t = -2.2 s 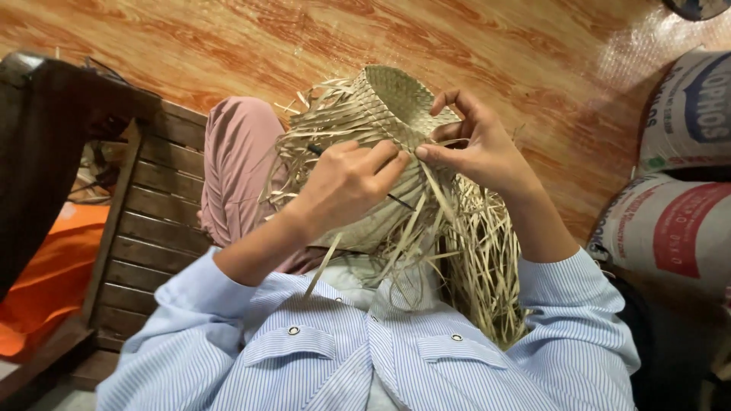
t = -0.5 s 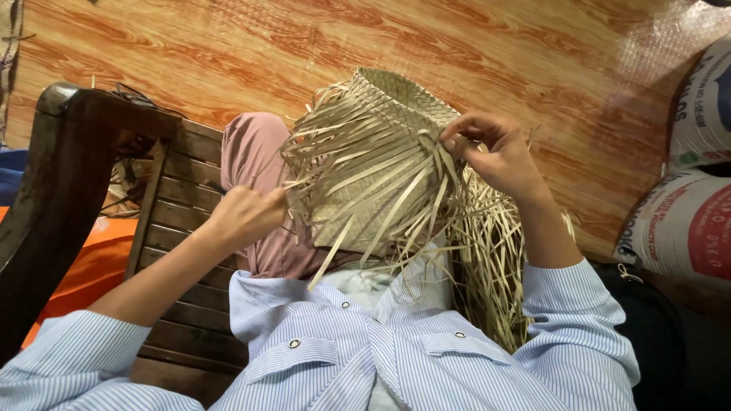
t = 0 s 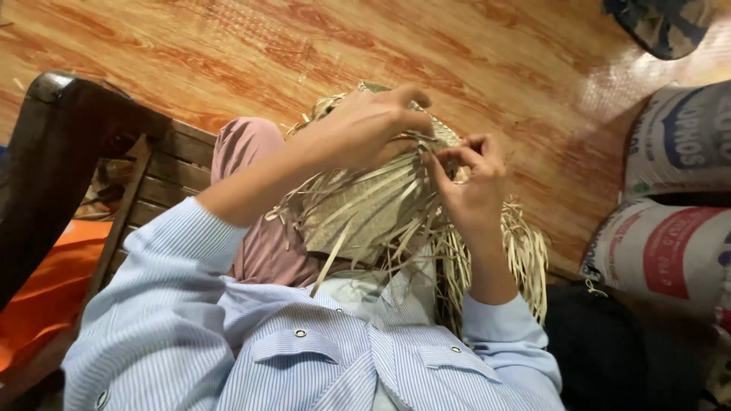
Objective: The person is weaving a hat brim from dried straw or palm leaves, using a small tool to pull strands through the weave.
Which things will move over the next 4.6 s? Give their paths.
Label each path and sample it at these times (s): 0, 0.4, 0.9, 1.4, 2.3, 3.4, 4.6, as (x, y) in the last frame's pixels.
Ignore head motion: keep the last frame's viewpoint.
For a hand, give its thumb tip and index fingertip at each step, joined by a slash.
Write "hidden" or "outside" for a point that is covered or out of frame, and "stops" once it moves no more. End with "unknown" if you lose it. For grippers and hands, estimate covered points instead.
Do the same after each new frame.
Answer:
woven straw hat with loose strands: (371, 177) (368, 176) (373, 166) (368, 165) stops
small black weaving tool: (318, 163) (380, 121) (359, 168) (335, 165) (310, 171) (312, 180) (334, 175)
left hand: (412, 147)/(433, 138) (419, 155)/(418, 148) (385, 169)/(369, 165) (347, 178)/(345, 174) (328, 188)/(327, 183) (334, 201)/(335, 201) (347, 191)/(346, 193)
right hand: (423, 158)/(439, 158) (410, 163)/(428, 162) (405, 161)/(423, 123) (407, 152)/(422, 128) (414, 143)/(419, 124) (420, 142)/(423, 122) (424, 136)/(422, 124)

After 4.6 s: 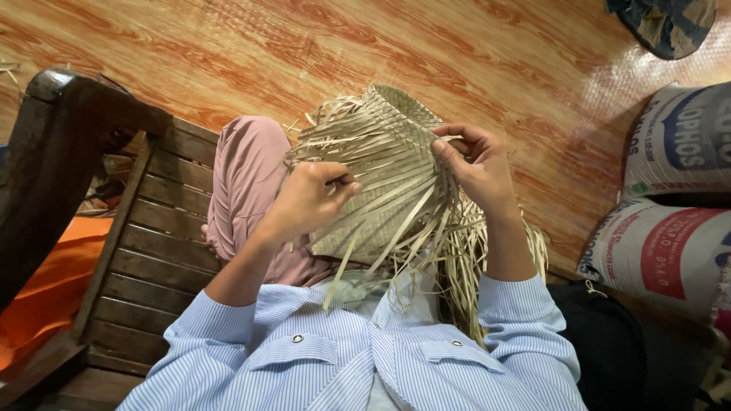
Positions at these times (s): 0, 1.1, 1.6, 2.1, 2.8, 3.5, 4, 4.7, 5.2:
woven straw hat with loose strands: (375, 171) (380, 164) (380, 160) (385, 162) (381, 172) (384, 177) (386, 176) (387, 178) (397, 182)
small black weaving tool: (340, 179) (373, 180) (375, 175) (382, 173) (385, 181) (388, 186) (394, 193) (392, 190) (397, 206)
left hand: (354, 195)/(352, 197) (378, 185)/(394, 179) (377, 180)/(399, 174) (409, 171)/(411, 166) (428, 158)/(422, 145) (437, 170)/(441, 157) (440, 161)/(447, 147) (432, 161)/(443, 144) (440, 182)/(452, 166)
right hand: (434, 141)/(432, 129) (424, 157)/(424, 169) (423, 156)/(424, 168) (430, 154)/(421, 167) (421, 172)/(440, 165) (419, 207)/(432, 190) (436, 203)/(461, 197) (549, 248)/(543, 244) (660, 237)/(671, 244)

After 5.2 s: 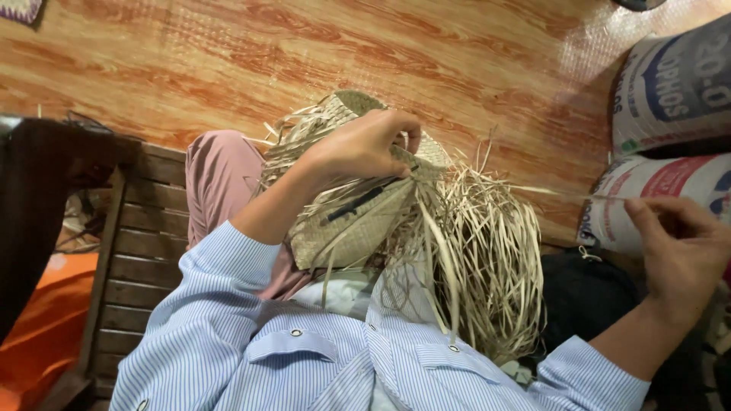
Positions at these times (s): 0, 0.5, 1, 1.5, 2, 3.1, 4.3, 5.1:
woven straw hat with loose strands: (354, 178) (378, 183) (369, 171) (354, 166) (348, 164) (345, 170) (353, 166) (354, 172)
small black weaving tool: (358, 202) (378, 203) (394, 174) (379, 173) (376, 169) (377, 191) (378, 186) (364, 198)
left hand: (398, 172)/(406, 155) (419, 182)/(428, 169) (407, 171)/(391, 162) (375, 174)/(376, 175) (372, 176)/(380, 169) (388, 195)/(382, 183) (385, 174)/(382, 169) (371, 197)/(362, 193)
right hand: (632, 196)/(642, 201) (644, 150)/(641, 148) (448, 165)/(458, 153) (430, 166)/(433, 162) (421, 162)/(423, 158) (404, 181)/(418, 162) (411, 163)/(417, 141) (452, 157)/(452, 169)

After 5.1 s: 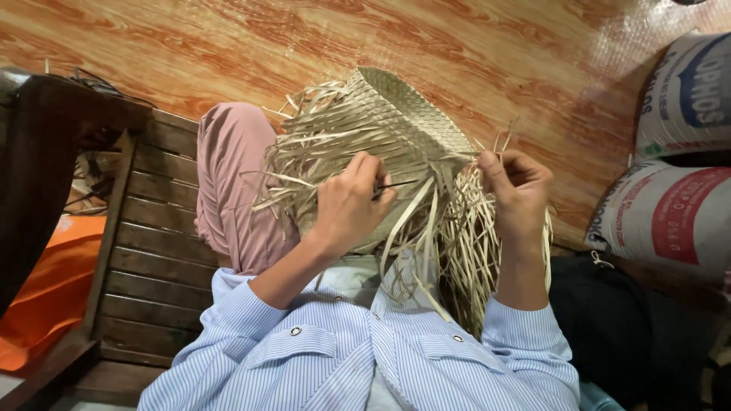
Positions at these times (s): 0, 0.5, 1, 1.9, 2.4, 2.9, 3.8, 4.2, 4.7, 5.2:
small black weaving tool: (383, 187) (389, 189) (384, 183) (300, 199) (340, 208) (379, 196) (371, 188) (360, 191) (353, 193) (354, 194)
left hand: (390, 187)/(382, 182) (400, 187)/(393, 184) (394, 182)/(384, 178) (309, 204)/(302, 202) (347, 208)/(355, 182) (408, 180)/(399, 179) (379, 186)/(371, 184) (366, 190)/(361, 188) (358, 197)/(361, 190) (362, 195)/(364, 188)
right hand: (481, 152)/(479, 165) (449, 161)/(476, 160) (442, 156)/(488, 130) (440, 153)/(470, 137) (447, 182)/(458, 173) (430, 188)/(452, 183) (429, 176)/(447, 171) (429, 171)/(442, 167) (424, 165)/(448, 164) (428, 172)/(457, 150)

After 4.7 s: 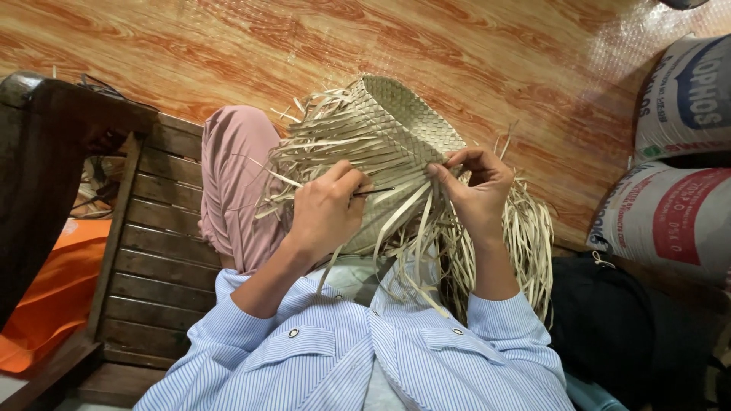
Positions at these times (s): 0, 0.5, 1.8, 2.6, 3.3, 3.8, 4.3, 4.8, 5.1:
woven straw hat with loose strands: (377, 166) (378, 167) (343, 159) (347, 159) (360, 154) (369, 164) (396, 169) (403, 177) (394, 173)
small black weaving tool: (356, 193) (357, 194) (325, 177) (342, 172) (371, 159) (377, 158) (404, 164) (420, 171) (411, 168)
left hand: (361, 196)/(364, 190) (365, 194)/(366, 188) (333, 187)/(349, 171) (356, 164)/(368, 163) (381, 152)/(385, 147) (389, 153)/(394, 150) (413, 164)/(417, 162) (423, 170)/(432, 169) (420, 159)/(427, 160)
right hand: (425, 165)/(449, 163) (429, 171)/(457, 149) (381, 151)/(382, 129) (391, 143)/(397, 111) (414, 167)/(430, 167) (527, 215)/(524, 229) (612, 265)/(613, 265) (687, 223)/(686, 220) (582, 169)/(588, 167)

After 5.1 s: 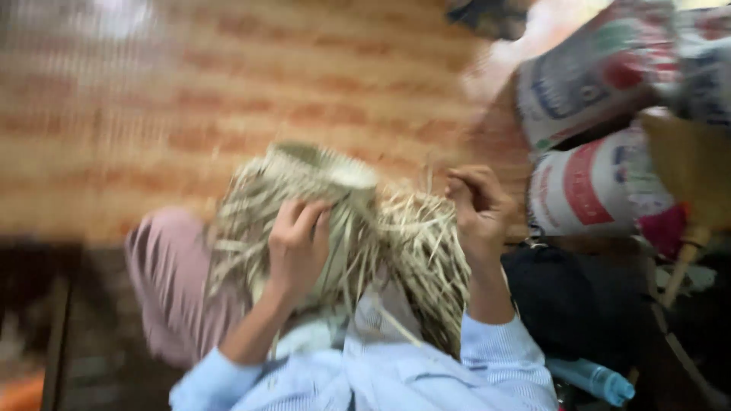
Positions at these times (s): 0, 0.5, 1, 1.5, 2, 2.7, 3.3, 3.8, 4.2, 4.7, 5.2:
woven straw hat with loose strands: (306, 226) (283, 219) (282, 219) (273, 226) (273, 229) (269, 237) (284, 231) (280, 231) (280, 230) (283, 224) (287, 233)
small black weaving tool: (323, 218) (307, 218) (297, 222) (284, 230) (284, 219) (284, 203) (278, 239) (299, 240) (269, 258) (233, 260) (312, 195)
left hand: (324, 207)/(330, 206) (304, 221)/(312, 212) (298, 226)/(315, 213) (286, 235)/(305, 218) (287, 224)/(278, 209) (310, 206)/(311, 199) (304, 229)/(301, 224) (307, 217)/(302, 222) (265, 242)/(260, 246) (251, 240)/(232, 218) (318, 198)/(325, 199)
right hand: (450, 176)/(452, 173) (340, 200)/(342, 199) (337, 202)/(341, 202) (330, 205)/(330, 203) (329, 207)/(328, 209) (314, 218)/(318, 196) (314, 221)/(318, 219) (305, 219)/(321, 214) (315, 211)/(321, 204) (340, 209)/(354, 188) (333, 202)/(339, 201)

